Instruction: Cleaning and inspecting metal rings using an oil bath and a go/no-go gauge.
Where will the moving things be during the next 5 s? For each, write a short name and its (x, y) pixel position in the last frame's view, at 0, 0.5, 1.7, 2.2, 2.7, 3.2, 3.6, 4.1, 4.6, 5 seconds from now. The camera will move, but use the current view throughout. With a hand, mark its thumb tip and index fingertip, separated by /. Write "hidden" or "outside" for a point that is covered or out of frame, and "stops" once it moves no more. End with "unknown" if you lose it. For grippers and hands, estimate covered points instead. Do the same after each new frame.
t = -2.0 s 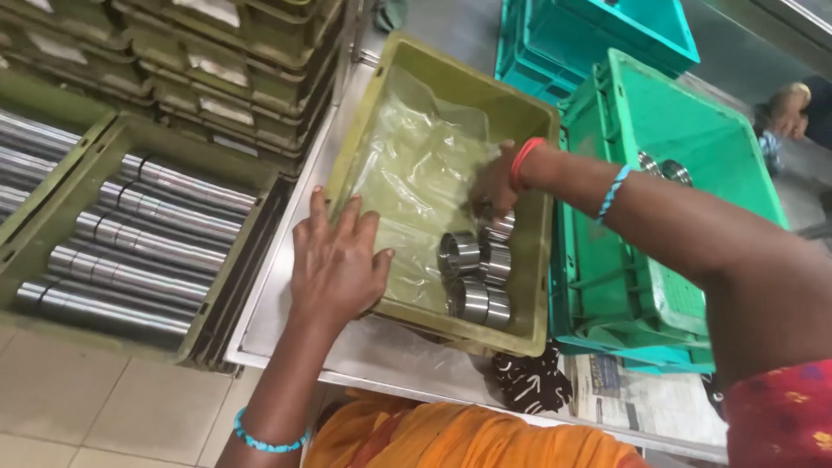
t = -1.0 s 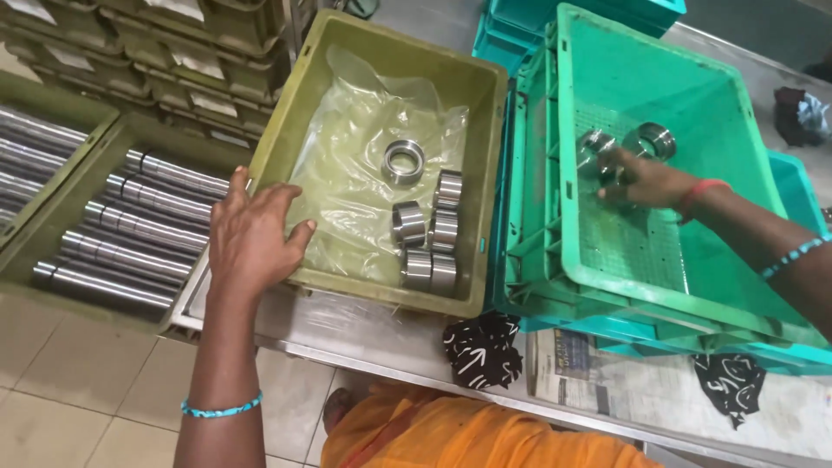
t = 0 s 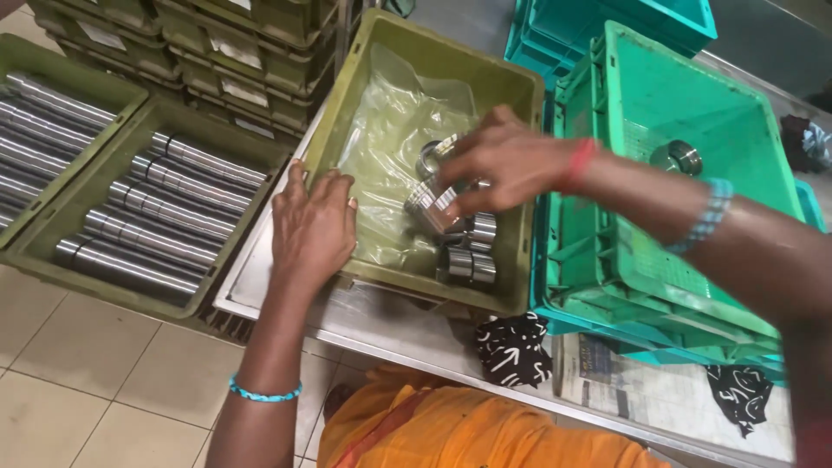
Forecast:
steel ring: (434, 159) (434, 159) (434, 159) (434, 159) (434, 159) (434, 159) (434, 159) (434, 159) (431, 174) (447, 188)
bunch of steel rings: (442, 195) (427, 245) (435, 251) (439, 244) stops
steel ring: (679, 160) (679, 160) (679, 160) (679, 160) (672, 167) (715, 122) (502, 136) (477, 197) (483, 201) (483, 201)
left hand: (350, 201)/(344, 179) (349, 199)/(344, 182) (349, 201)/(343, 182) (342, 207)/(339, 181) (349, 200)/(344, 178) (354, 198)/(348, 177) (353, 207)/(347, 191) (355, 205)/(347, 189) (357, 210)/(352, 194) (362, 210)/(354, 190)
right hand: (455, 215)/(441, 191) (438, 271)/(424, 254) (461, 240)/(438, 238) (548, 108)/(527, 76) (655, 208)/(655, 155) (739, 114)/(764, 75) (505, 161)/(475, 128) (465, 192)/(448, 197) (436, 195)/(412, 159) (455, 189)/(458, 169)

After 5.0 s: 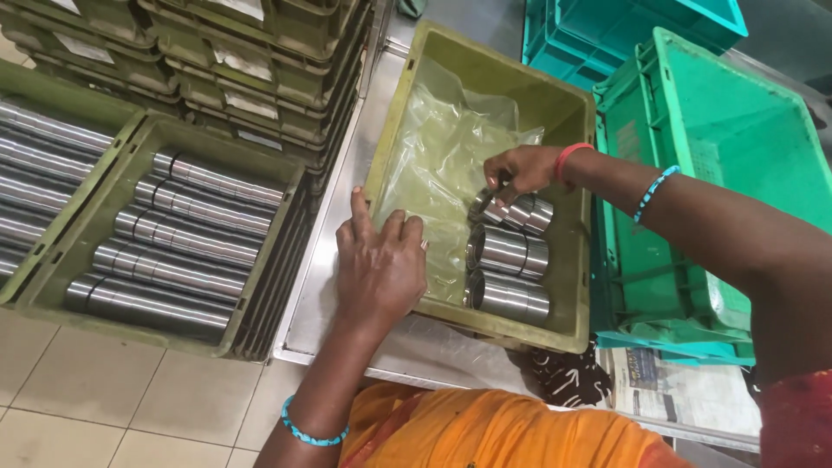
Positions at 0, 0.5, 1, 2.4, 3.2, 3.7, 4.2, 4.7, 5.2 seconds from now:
green perforated crate: (715, 182) (715, 182) (715, 182) (740, 242) (740, 241) (705, 237) (726, 245) (762, 260) (748, 248)
bunch of steel rings: hidden hidden hidden hidden hidden (741, 288) outside (803, 293) (741, 313)
left hand: (422, 244)/(409, 220) (422, 241)/(409, 224) (425, 247)/(417, 221) (770, 311)/(785, 276) (778, 325)/(772, 266) (776, 317)/(747, 256) (774, 324)/(772, 258) (830, 336)/(813, 271) (817, 333)/(789, 266)
right hand: (497, 206)/(496, 184) (483, 211)/(486, 200) (503, 185)/(486, 146) outside (756, 334)/(744, 296) (761, 317)/(752, 291) outside outside/(819, 296) outside

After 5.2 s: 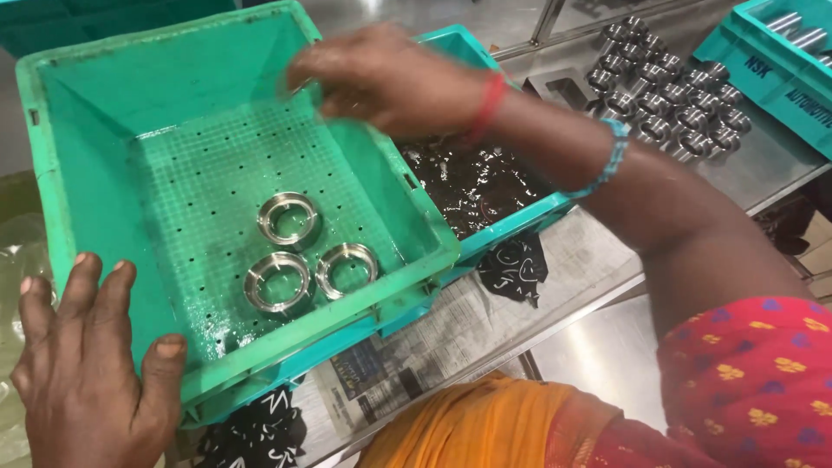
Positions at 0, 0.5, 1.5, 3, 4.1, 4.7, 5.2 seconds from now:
green perforated crate: (234, 208) (259, 202) (256, 205) (252, 215) (271, 194) (298, 197) (304, 194)
bunch of steel rings: hidden hidden hidden (298, 112) (275, 221) stops
left hand: (180, 333)/(120, 272) (193, 321)/(137, 272) (181, 326)/(118, 284) (203, 327)/(143, 277) (221, 323)/(164, 273) (230, 318)/(166, 278) (235, 313)/(175, 269)
right hand: (327, 114)/(295, 94) (508, 201)/(479, 165) (493, 227)/(454, 203) (328, 123)/(293, 119) (453, 92)/(441, 85) (453, 139)/(456, 126) (491, 173)/(468, 169)

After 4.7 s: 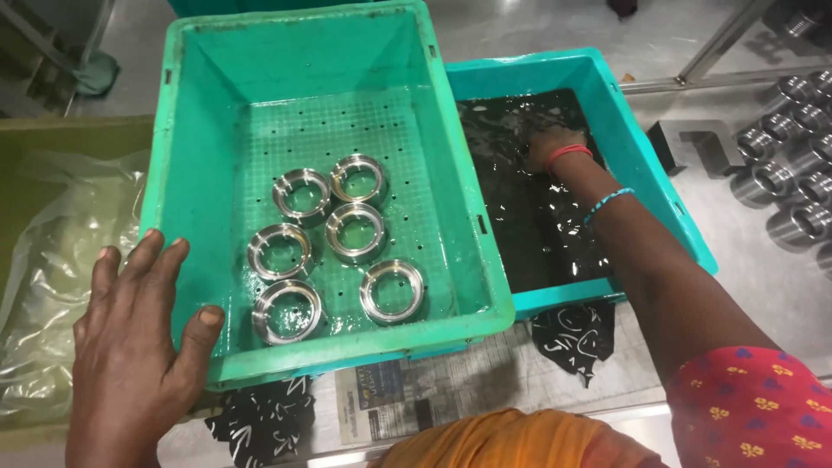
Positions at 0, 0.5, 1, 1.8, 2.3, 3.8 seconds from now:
green perforated crate: (325, 195) (325, 195) (303, 211) (225, 231) (196, 217) (313, 207)
bunch of steel rings: hidden hidden hidden (341, 54) (269, 114) (286, 142)
left hand: (218, 304)/(176, 245) (224, 300)/(184, 240) (229, 304)/(187, 240) (216, 325)/(179, 246) (219, 324)/(172, 246) (214, 327)/(175, 266)
right hand: (528, 158)/(536, 144) (560, 205)/(536, 194) (571, 224)/(549, 198) (361, 86)/(324, 51) (278, 99)/(241, 99) (485, 187)/(473, 167)

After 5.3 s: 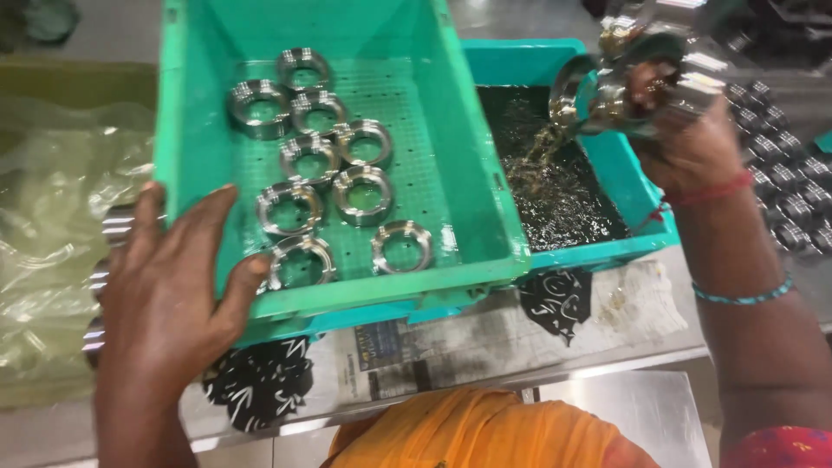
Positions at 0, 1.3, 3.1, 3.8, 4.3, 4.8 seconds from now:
bunch of steel rings: (637, 75) (413, 182) hidden (86, 311) outside (51, 316)
left hand: (261, 256)/(221, 190) (109, 309)/(55, 227) outside outside outside outside
right hand: (652, 83)/(651, 81) (434, 226)/(419, 163) unknown

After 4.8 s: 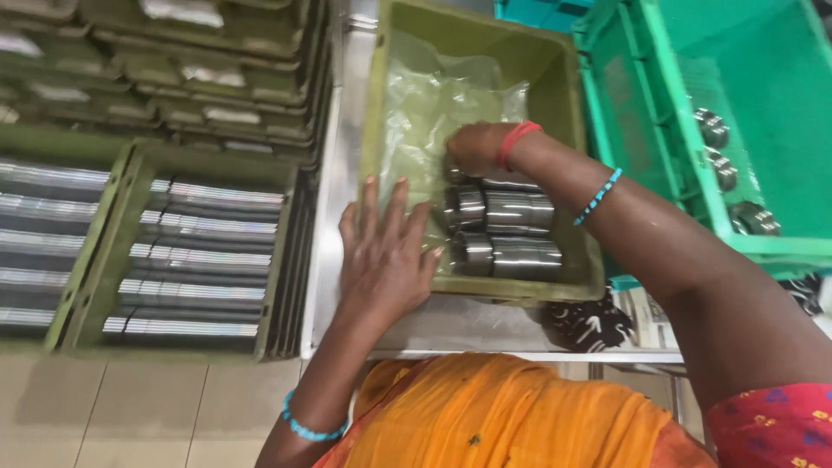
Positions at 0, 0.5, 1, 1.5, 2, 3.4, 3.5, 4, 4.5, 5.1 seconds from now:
bunch of steel rings: (465, 208) (485, 215) stops
bunch of steel rings: hidden hidden (704, 165) (702, 162) outside (455, 232) (455, 234) (468, 236) (456, 237) (460, 210)
left hand: (435, 252)/(421, 203) (420, 254)/(405, 204) (425, 248)/(405, 198) (427, 250)/(403, 199) (433, 247)/(410, 200) (447, 238)/(418, 189) (445, 239)/(417, 191) (450, 245)/(420, 193) (443, 243)/(411, 186) (449, 236)/(419, 187)
right hand: (466, 167)/(447, 169) (745, 57)/(737, 27) (712, 193)/(673, 161) (713, 181)/(694, 149) outside (466, 232)/(463, 228) (463, 236)/(459, 233) (479, 233)/(462, 240) (442, 234)/(444, 218) (468, 171)/(475, 167)

